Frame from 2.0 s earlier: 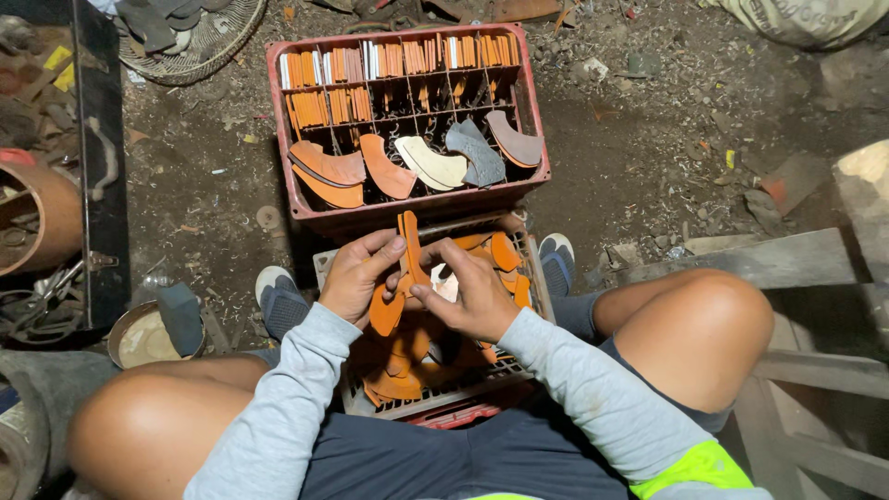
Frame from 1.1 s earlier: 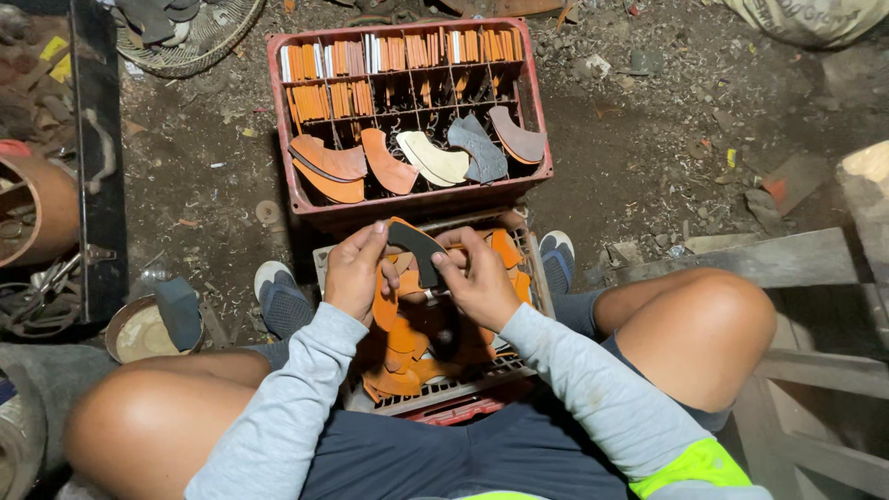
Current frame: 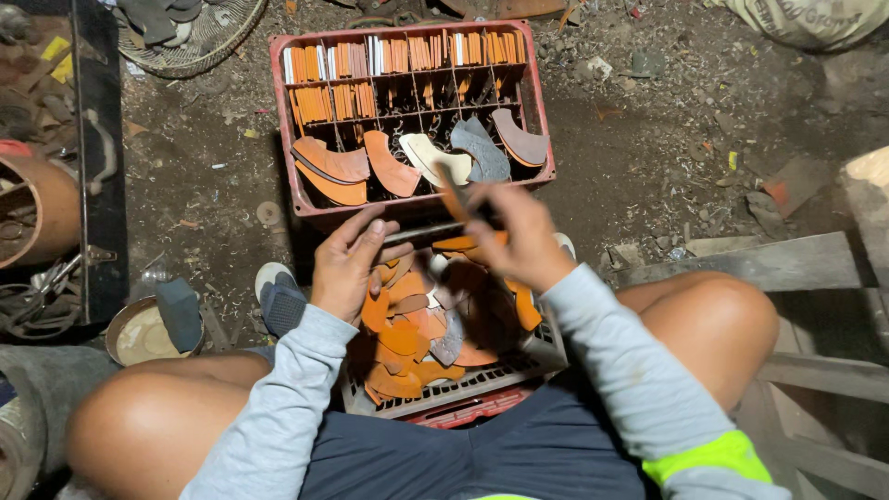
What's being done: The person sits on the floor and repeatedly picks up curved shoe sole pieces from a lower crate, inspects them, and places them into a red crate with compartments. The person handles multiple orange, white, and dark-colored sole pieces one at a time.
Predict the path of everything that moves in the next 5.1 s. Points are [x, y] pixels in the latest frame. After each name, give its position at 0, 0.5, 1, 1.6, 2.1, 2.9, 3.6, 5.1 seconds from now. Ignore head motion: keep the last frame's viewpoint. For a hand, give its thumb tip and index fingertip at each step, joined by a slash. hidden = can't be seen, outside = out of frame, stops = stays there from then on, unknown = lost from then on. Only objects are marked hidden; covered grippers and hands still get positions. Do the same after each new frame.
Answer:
orange curved sole piece: [375, 306] [361, 297] [323, 299] hidden hidden hidden [404, 337] [386, 314]
dark-faced orange sole pieces: [453, 197] [515, 124] [524, 139] stops
white curved sole piece: hidden [426, 274] [426, 274] [426, 274] [403, 271] [366, 246] [428, 268] [396, 277]
cream curved sole piece: [439, 160] [439, 160] [439, 160] [439, 160] [439, 160] [417, 144] [435, 265] [405, 266]
left hand: [378, 227]/[383, 210] [364, 224]/[379, 221] [324, 219]/[341, 215] [378, 252]/[384, 252] [422, 296]/[401, 279] [396, 265]/[381, 255] [419, 262]/[426, 252] [371, 240]/[387, 216]
right hand: [476, 229]/[476, 203] [535, 157]/[538, 134] [460, 265]/[459, 254] [454, 280]/[440, 265] [430, 264]/[428, 243] [428, 169]/[432, 149] [433, 255]/[438, 240] [421, 312]/[430, 273]

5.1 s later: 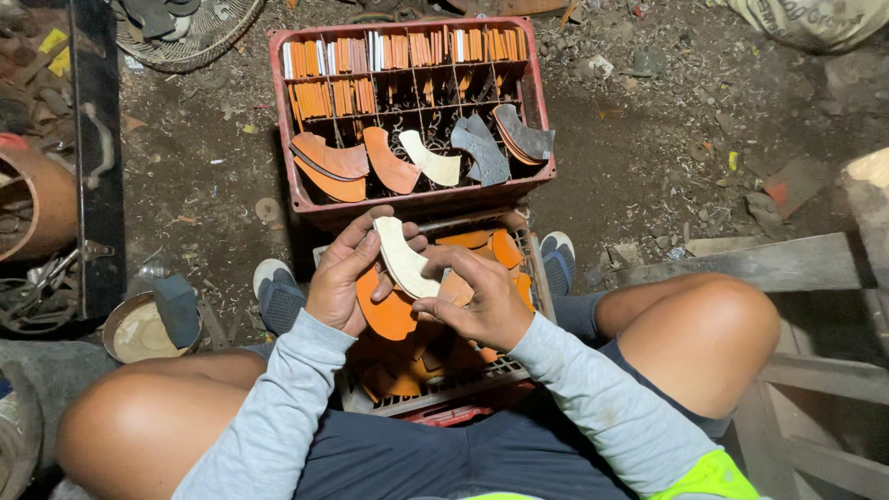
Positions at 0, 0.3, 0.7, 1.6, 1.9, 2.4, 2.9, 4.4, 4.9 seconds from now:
white curved sole piece: [396, 267] [393, 268] [396, 270] [408, 265] [399, 256] [407, 261] [480, 177] hidden hidden
cream curved sole piece: [404, 260] [401, 261] [403, 265] [426, 241] [407, 251] [410, 260] [484, 174] [522, 130] [522, 130]
left hand: [370, 234]/[387, 211] [368, 233]/[384, 211] [370, 235]/[388, 213] [371, 237]/[384, 223] [373, 233]/[384, 218] [396, 251]/[402, 223] [383, 242]/[387, 222] [357, 249]/[355, 247] [422, 294]/[416, 256]
right hand: [419, 306]/[428, 267] [411, 314]/[432, 290] [411, 314]/[427, 272] [457, 254]/[454, 254] [439, 273]/[436, 259] [419, 291]/[418, 259] [484, 210]/[490, 179] [426, 282]/[439, 273] [433, 247]/[436, 251]

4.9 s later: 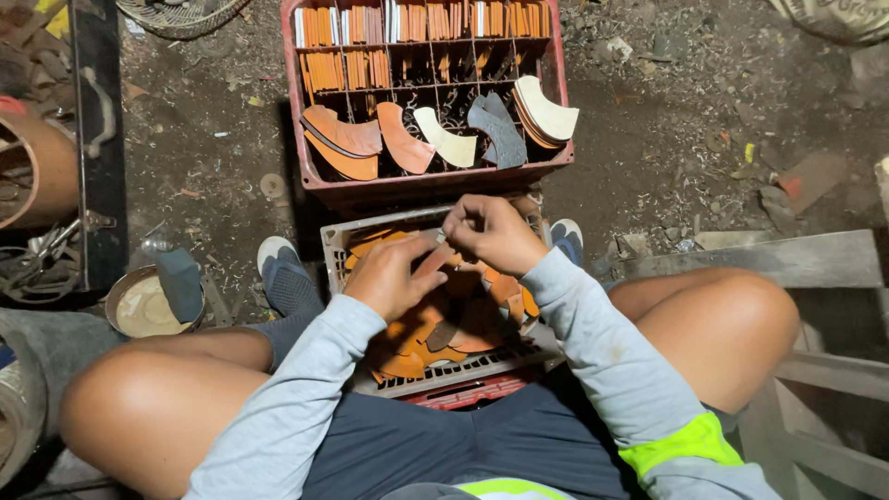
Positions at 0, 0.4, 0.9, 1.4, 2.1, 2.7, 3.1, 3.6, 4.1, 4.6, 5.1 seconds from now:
orange curved sole piece: hidden hidden [359, 313] [287, 283] hidden hidden hidden hidden hidden [351, 317] [340, 291]
pinkish-brown sole piece: [433, 260] [229, 174] [406, 251] [308, 197] [330, 196] [428, 353] stops
orange curved sole piece: hidden hidden hidden hidden hidden hidden hidden hidden [392, 245] [422, 243] [390, 230]
orange curved sole piece: hidden hidden hidden hidden hidden hidden [431, 245] [461, 271] [467, 255] [476, 248] [478, 250]
left hand: [442, 276]/[437, 236] [258, 180]/[242, 165] [412, 245]/[419, 257] [312, 197]/[320, 193] [345, 221]/[343, 206] [379, 275]/[363, 269] [365, 262]/[361, 253] [389, 264]/[366, 260] [363, 254]/[361, 246] [391, 248]/[397, 246] [347, 226]/[362, 214]
right hand: [452, 228]/[454, 232] [451, 333]/[433, 290] [481, 252]/[477, 257] [422, 265]/[421, 246] [401, 259]/[383, 247] [383, 237]/[410, 239] [440, 239]/[454, 236] [475, 268]/[483, 263] [492, 249]/[482, 225] [503, 243]/[493, 237] [506, 254]/[508, 245]

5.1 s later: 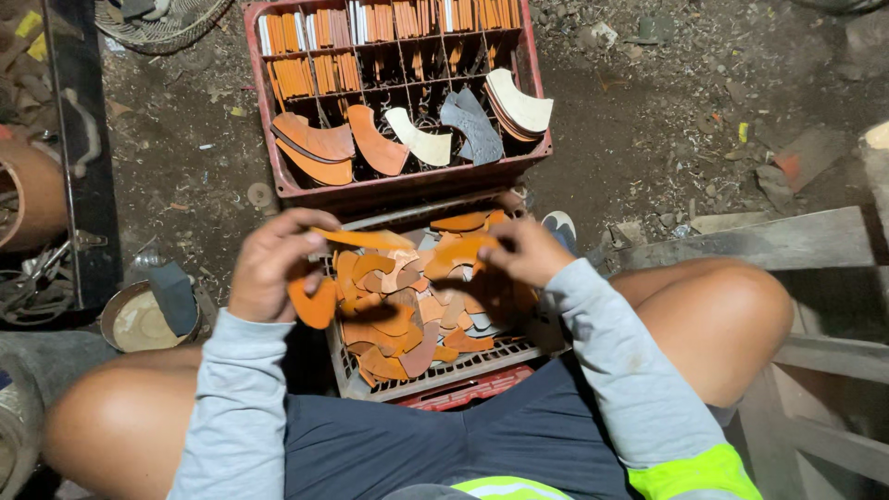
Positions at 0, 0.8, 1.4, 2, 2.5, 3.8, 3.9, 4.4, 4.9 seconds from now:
orange curved sole piece: [314, 301] [298, 313] [362, 310] [359, 309] [362, 313] [280, 320] [286, 324] [281, 337] [360, 346]
orange curved sole piece: [361, 239] [325, 268] [389, 258] [388, 260] [385, 260] [310, 260] [320, 263] [327, 288] [402, 318]
orange curved sole piece: [460, 253] [401, 270] [396, 272] [393, 264] [388, 264] hidden hidden hidden hidden
orange curved sole piece: hidden hidden hidden hidden hidden hidden hidden [379, 272] [411, 314]
left hand: [316, 238]/[332, 225] [304, 239]/[323, 227] [365, 240]/[382, 224] [358, 228]/[369, 224] [362, 233]/[370, 219] [286, 236]/[290, 220] [298, 236]/[301, 221] [316, 253]/[323, 239] [409, 281]/[423, 270]
right hand: [487, 255]/[489, 246] [413, 274]/[411, 254] [401, 296]/[404, 261] [410, 289]/[403, 267] [401, 290]/[400, 268] [383, 257]/[384, 244] [379, 253]/[382, 248] [399, 271]/[397, 252] [428, 280]/[422, 263]

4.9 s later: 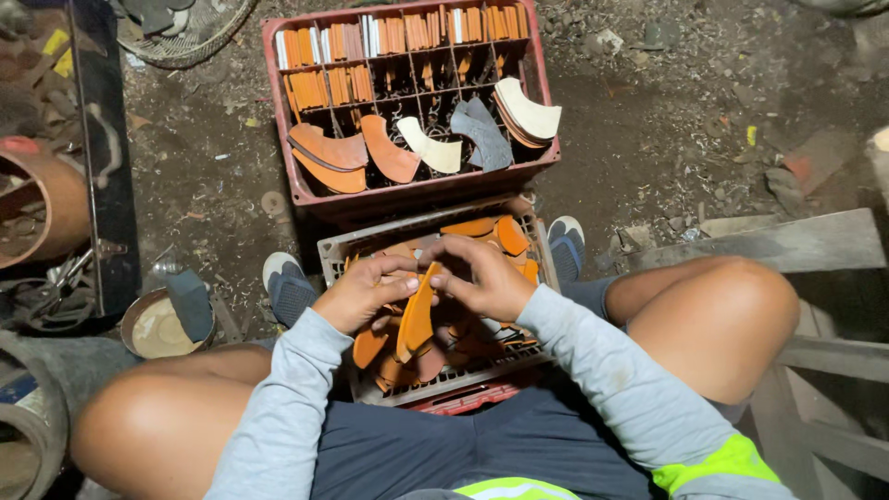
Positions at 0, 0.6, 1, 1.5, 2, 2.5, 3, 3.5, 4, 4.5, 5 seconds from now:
orange curved sole piece: [368, 344] [398, 328] [409, 332] [416, 325] [395, 313] [393, 311] [375, 317] [363, 316] [228, 292] hidden hidden
orange curved sole piece: [410, 317] [414, 283] [425, 271] [426, 261] [407, 261] [404, 259] [532, 102] [522, 107] stops
orange curved sole piece: [418, 312] [427, 283] [428, 271] [430, 263] [410, 262] [406, 261] [534, 103] [525, 108] hidden hidden hidden
left hand: [416, 280]/[430, 270] [410, 256]/[418, 240] [416, 254]/[425, 238] [415, 246]/[418, 229] [381, 233]/[398, 219] [389, 235]/[400, 218] [385, 243]/[387, 221] [371, 236]/[378, 226] [168, 208]/[180, 203] [253, 225]/[256, 216] [386, 311]/[378, 283]
right hand: [435, 279]/[429, 262] [413, 313]/[425, 269] [441, 303]/[429, 233] [432, 290]/[424, 226] [414, 302]/[419, 271] [412, 299]/[422, 278] [540, 138]/[549, 109] [533, 139]/[538, 107] [415, 276]/[422, 265] [350, 290]/[367, 286] [398, 267]/[418, 278]

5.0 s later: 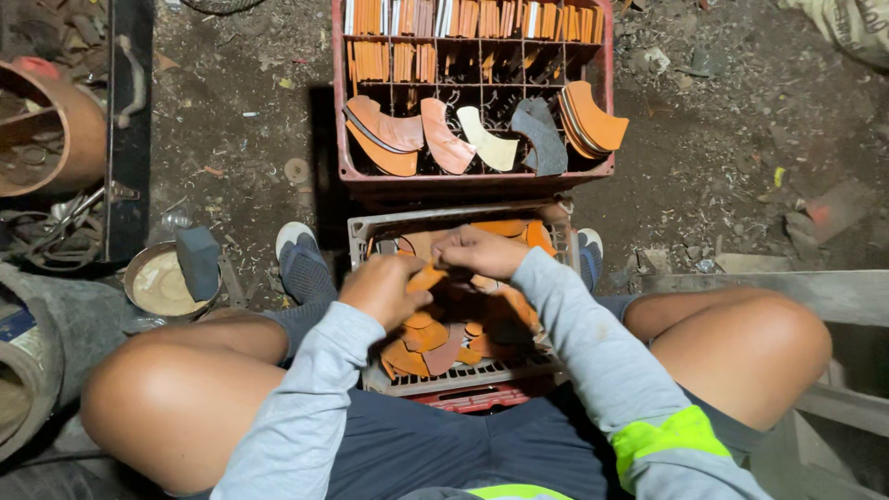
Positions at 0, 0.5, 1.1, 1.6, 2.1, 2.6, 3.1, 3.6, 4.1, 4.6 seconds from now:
orange curved sole piece: hidden hidden [402, 331] [444, 334] [442, 325] [437, 336] [446, 284] [456, 233] [465, 182] [405, 302]
orange curved sole piece: [425, 278] [333, 228] [469, 273] [500, 276] [504, 265] [498, 279] [507, 276] [475, 124] stops
dark-backed orange sole piece: hidden hidden [491, 296] [500, 261] [513, 245] [504, 236] [542, 215] [567, 201] [591, 202] [509, 229]
dark gray curved sole piece: [540, 137] [540, 137] [540, 137] [540, 137] [540, 137] [540, 137] [540, 137] [535, 133] [538, 135] [468, 259]
left hand: [426, 300]/[418, 270] [352, 240]/[338, 229] [465, 278]/[473, 279] [494, 268]/[486, 266] [475, 251]/[493, 244] [486, 273]/[476, 275] [488, 290]/[473, 273] [522, 114]/[492, 107] [513, 113]/[512, 113] [434, 237]/[434, 232]
right hand: [440, 257]/[457, 270] [391, 248]/[391, 244] [517, 268]/[510, 261] [521, 248]/[503, 251] [525, 243]/[522, 222] [506, 262]/[509, 229] [555, 228]/[546, 212] [590, 220]/[587, 195] [588, 222]/[607, 195] [521, 253]/[519, 245]

